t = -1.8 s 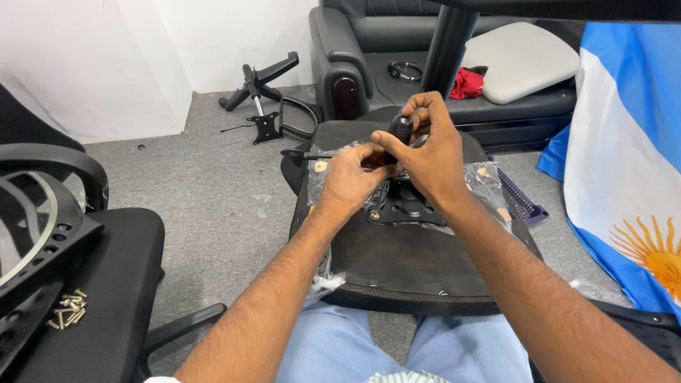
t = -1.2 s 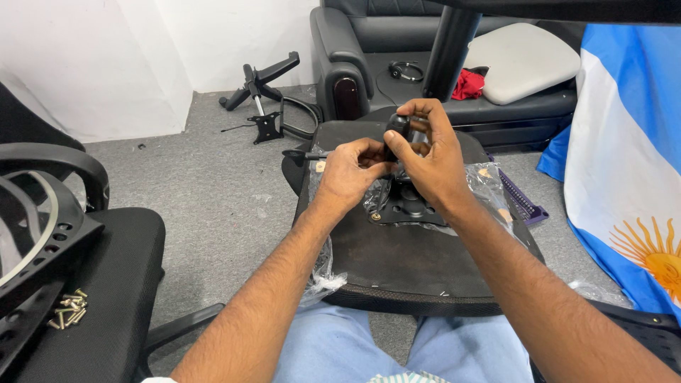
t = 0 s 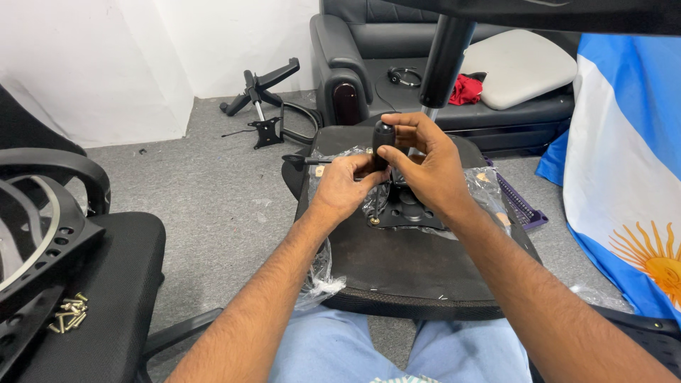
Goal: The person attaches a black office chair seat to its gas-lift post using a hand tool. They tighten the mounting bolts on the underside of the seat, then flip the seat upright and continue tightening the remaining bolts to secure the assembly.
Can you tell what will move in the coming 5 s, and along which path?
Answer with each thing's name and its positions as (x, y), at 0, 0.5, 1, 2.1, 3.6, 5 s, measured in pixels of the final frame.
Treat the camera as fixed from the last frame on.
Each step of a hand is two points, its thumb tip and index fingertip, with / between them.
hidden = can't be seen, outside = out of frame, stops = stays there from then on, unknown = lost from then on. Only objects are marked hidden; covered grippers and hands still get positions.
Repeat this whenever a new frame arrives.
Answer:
right hand: (382, 152)/(385, 123) (383, 145)/(396, 125) (385, 147)/(397, 124) (383, 152)/(394, 124) (400, 142)/(402, 123) (388, 153)/(396, 123)

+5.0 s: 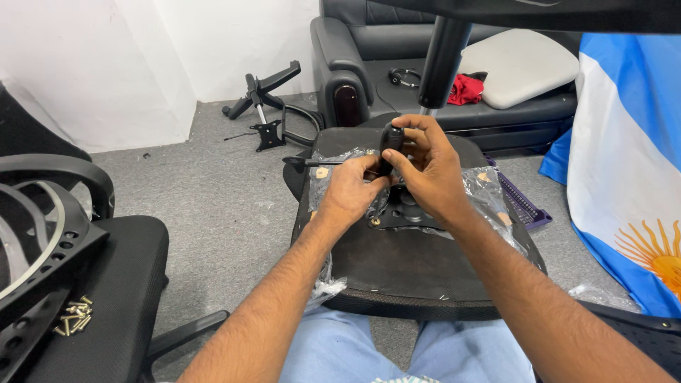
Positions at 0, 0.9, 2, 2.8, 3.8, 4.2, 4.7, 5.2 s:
left hand: (396, 178)/(390, 169) (394, 180)/(387, 174) (394, 176)/(387, 171) (392, 174)/(390, 170) (386, 175)/(390, 171) (395, 172)/(395, 169) (399, 163)/(384, 162) (386, 173)/(384, 168)
right hand: (387, 154)/(395, 124) (385, 155)/(389, 121) (383, 150)/(386, 121) (383, 146)/(378, 117) (384, 148)/(400, 127) (385, 147)/(385, 120) (383, 150)/(377, 126) (378, 148)/(384, 127)

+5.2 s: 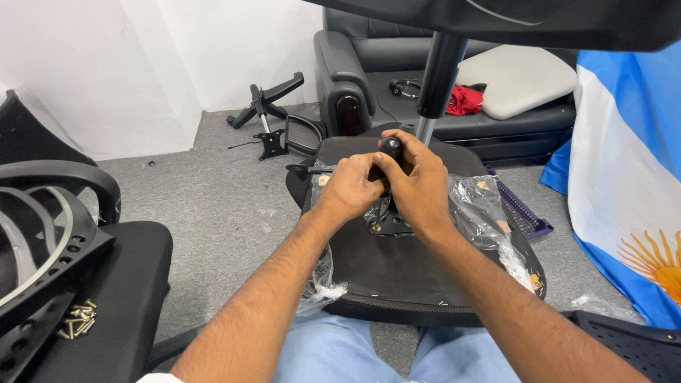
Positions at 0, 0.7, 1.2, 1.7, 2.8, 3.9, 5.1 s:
black-handled screwdriver: (389, 155) (390, 155) (388, 153) (386, 152) (396, 154) (451, 212) (434, 210)
black office chair seat with gas-lift post: (412, 228) (412, 228) (412, 228) (412, 228) (412, 228) (403, 225) (381, 230)
left hand: (387, 180)/(385, 175) (397, 180)/(393, 173) (399, 169)/(384, 170) (383, 172)/(380, 171) (392, 171)/(388, 169) (391, 233)/(379, 207) (361, 233)/(358, 204)
right hand: (379, 155)/(384, 136) (385, 157)/(381, 128) (383, 156)/(378, 138) (376, 154)/(382, 136) (381, 152)/(391, 131) (442, 219)/(450, 226) (412, 220)/(422, 227)

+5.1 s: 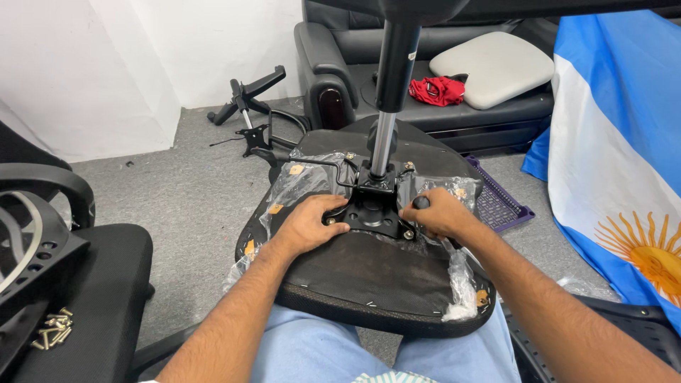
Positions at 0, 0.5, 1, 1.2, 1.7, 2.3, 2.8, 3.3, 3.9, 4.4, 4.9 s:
black-handled screwdriver: (421, 203) (433, 174) (433, 161) (435, 162) (437, 163) (430, 166) (423, 169) (430, 160) (435, 159) (435, 159) (448, 164)
left hand: (349, 228)/(346, 199) (422, 218)/(424, 204) (424, 215)/(419, 212) (428, 211)/(426, 206) (429, 215)/(424, 211) (425, 216)/(421, 214) (429, 208)/(412, 190) (439, 187)/(427, 181) (441, 188)/(429, 181) (450, 191)/(421, 187) (454, 191)/(439, 183)
right hand: (400, 213)/(410, 220) (423, 144)/(423, 149) (423, 144)/(426, 128) (429, 150)/(428, 124) (426, 153)/(431, 121) (433, 158)/(426, 129) (412, 160)/(432, 142) (425, 157)/(433, 132) (424, 154)/(443, 133) (440, 150)/(433, 121) (447, 153)/(458, 133)

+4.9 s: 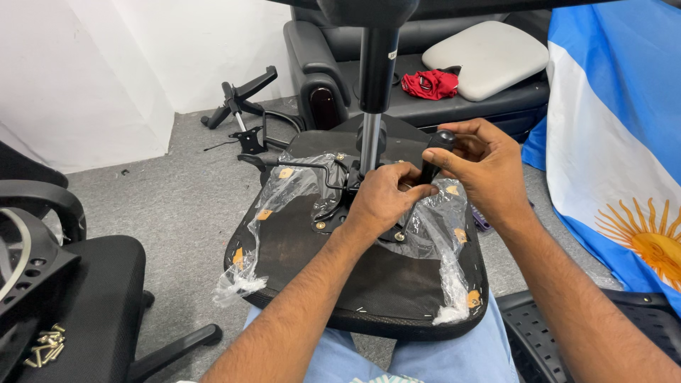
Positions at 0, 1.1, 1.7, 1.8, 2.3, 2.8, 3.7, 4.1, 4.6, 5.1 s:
left hand: (440, 191)/(425, 183) (422, 188)/(416, 192) (436, 182)/(424, 174) (431, 183)/(421, 173) (428, 185)/(422, 179) (436, 188)/(426, 172) (431, 179)/(430, 167) (429, 180)/(430, 166) (433, 186)/(417, 169) (431, 181)/(417, 169)
right hand: (430, 153)/(440, 132) (427, 155)/(425, 126) (425, 157)/(424, 122) (429, 160)/(420, 121) (418, 159)/(424, 130) (413, 156)/(444, 145) (429, 160)/(426, 124) (426, 159)/(423, 123) (412, 157)/(441, 136) (422, 152)/(420, 125)

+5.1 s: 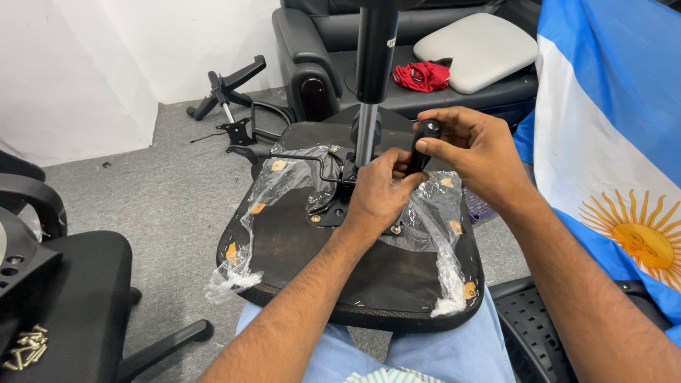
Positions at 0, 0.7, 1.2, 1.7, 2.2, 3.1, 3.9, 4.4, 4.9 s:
left hand: (431, 176)/(417, 163) (426, 173)/(414, 161) (427, 176)/(418, 167) (431, 165)/(415, 144) (426, 172)/(423, 166) (439, 171)/(421, 159) (436, 168)/(425, 151) (432, 163)/(421, 140) (431, 169)/(418, 153)
right hand: (423, 145)/(421, 118) (419, 149)/(408, 116) (421, 145)/(420, 118) (405, 145)/(432, 126) (421, 143)/(422, 118) (420, 144)/(432, 126) (409, 153)/(433, 133) (425, 146)/(427, 111) (437, 152)/(420, 114)

